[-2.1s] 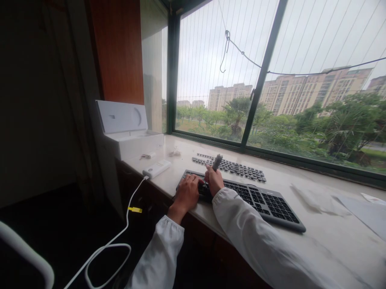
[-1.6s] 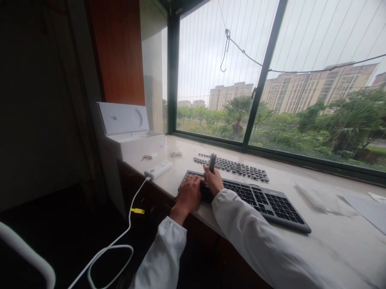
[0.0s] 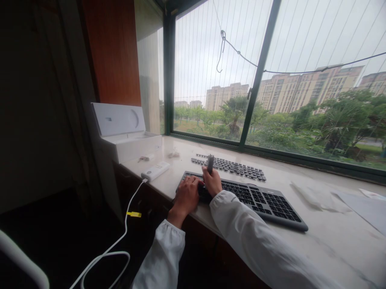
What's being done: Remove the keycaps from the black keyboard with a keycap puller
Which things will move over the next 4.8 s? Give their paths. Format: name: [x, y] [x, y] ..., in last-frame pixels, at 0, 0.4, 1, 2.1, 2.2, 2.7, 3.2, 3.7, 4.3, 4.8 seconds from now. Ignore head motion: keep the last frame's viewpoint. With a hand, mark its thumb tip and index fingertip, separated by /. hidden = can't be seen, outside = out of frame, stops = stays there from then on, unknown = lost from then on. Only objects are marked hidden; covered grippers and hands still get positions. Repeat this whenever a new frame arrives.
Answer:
dark gray keycap puller: [210, 166] [215, 166] [213, 167] [220, 168] [219, 167] [216, 167] [216, 166] [217, 167] [219, 167] [215, 167]
right hand: [202, 166]/[205, 175] [206, 165]/[210, 173] [204, 166]/[207, 174] [210, 164]/[216, 172] [209, 165]/[215, 172] [207, 165]/[211, 173] [207, 164]/[211, 172] [208, 164]/[213, 172] [209, 164]/[215, 173] [206, 166]/[209, 174]

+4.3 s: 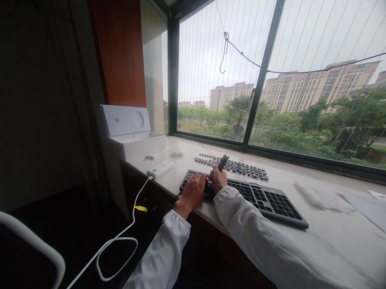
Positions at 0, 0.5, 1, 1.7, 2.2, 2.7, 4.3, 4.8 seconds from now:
right hand: [212, 163]/[217, 171] [208, 164]/[211, 172] stops

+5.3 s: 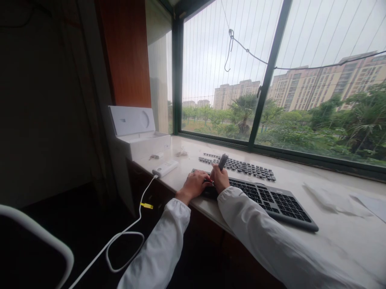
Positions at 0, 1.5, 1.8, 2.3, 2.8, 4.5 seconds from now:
dark gray keycap puller: hidden [218, 165] [218, 166] [222, 165] [226, 165] [236, 162]

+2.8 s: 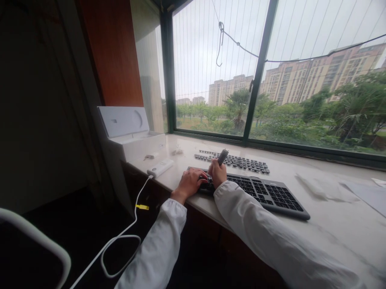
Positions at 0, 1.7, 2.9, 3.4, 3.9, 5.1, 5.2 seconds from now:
dark gray keycap puller: [221, 161] [231, 157] [223, 198] [221, 204] [225, 206] [227, 212] [226, 212]
small black keycap: hidden hidden [211, 192] [212, 194] [216, 199] [212, 196] [213, 197]
left hand: [207, 181]/[207, 179] [206, 178]/[208, 177] [211, 191]/[208, 179] [212, 196]/[213, 187] [216, 205]/[214, 185] [210, 196]/[204, 179] [210, 195]/[204, 180]
right hand: [212, 159]/[213, 168] [222, 156]/[223, 165] [219, 192]/[218, 189] [217, 197]/[214, 195] [218, 200]/[215, 194] stops

